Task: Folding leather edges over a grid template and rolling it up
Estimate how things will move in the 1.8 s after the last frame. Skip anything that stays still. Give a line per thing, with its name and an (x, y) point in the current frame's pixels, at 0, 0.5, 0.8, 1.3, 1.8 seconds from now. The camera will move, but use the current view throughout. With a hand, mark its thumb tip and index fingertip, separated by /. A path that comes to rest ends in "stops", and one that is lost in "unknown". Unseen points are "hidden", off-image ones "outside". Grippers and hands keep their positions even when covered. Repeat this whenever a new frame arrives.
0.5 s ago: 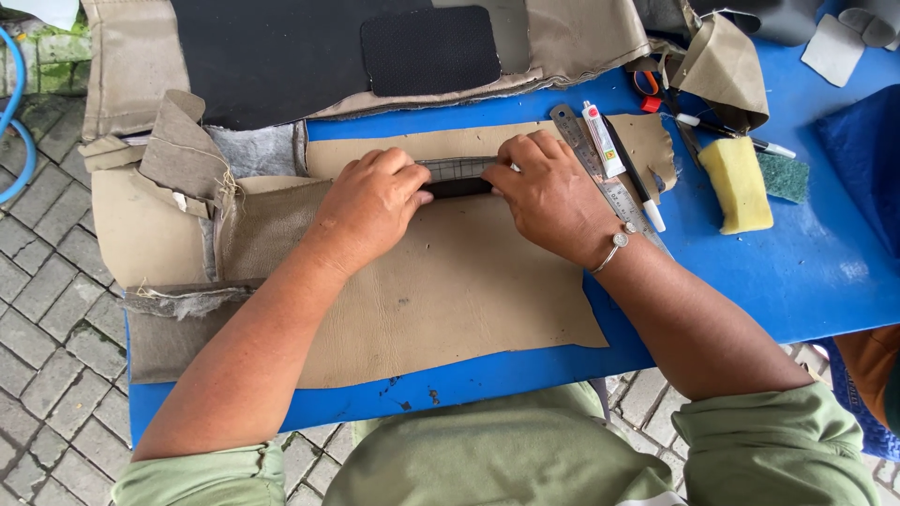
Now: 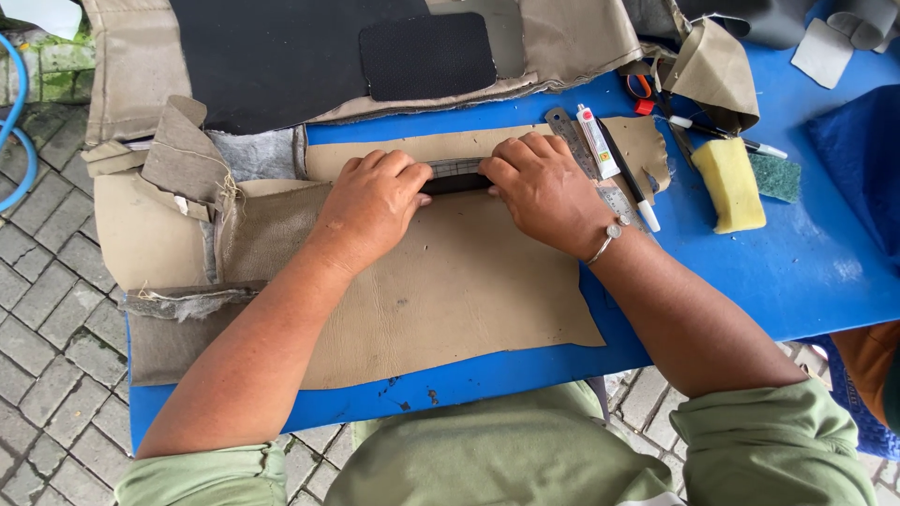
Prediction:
black leather patch with grid backing: (456, 177) (457, 189) (456, 194) (460, 222) (464, 248)
left hand: (425, 200)/(421, 179) (425, 193)/(426, 186) (429, 207)/(425, 191) (431, 220)/(435, 197) (431, 220)/(435, 205)
right hand: (484, 187)/(492, 172) (486, 189)/(487, 179) (482, 197)/(485, 184) (487, 217)/(481, 207) (488, 213)/(482, 204)

